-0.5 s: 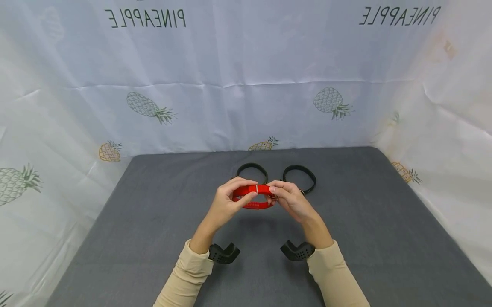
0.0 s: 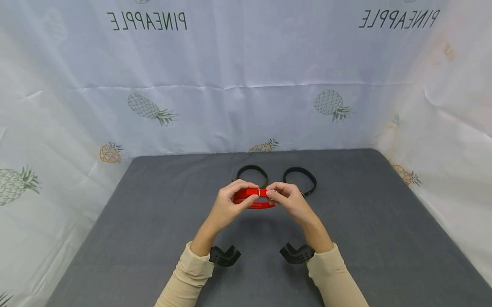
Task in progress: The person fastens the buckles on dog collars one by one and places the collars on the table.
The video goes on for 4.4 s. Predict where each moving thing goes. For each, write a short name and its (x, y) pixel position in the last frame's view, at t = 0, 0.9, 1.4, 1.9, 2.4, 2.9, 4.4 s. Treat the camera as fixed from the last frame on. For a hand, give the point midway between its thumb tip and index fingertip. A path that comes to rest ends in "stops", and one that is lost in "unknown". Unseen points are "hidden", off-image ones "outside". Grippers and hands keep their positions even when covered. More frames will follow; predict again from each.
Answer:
red dog collar: (255, 198) (255, 198) (254, 195) (254, 197) (251, 195) (243, 191) (212, 175)
left hand: (257, 196) (257, 196) (249, 188) (247, 190) (241, 188) (219, 186) (191, 201)
right hand: (265, 197) (263, 194) (273, 196) (274, 201) (269, 201) (261, 197) (219, 183)

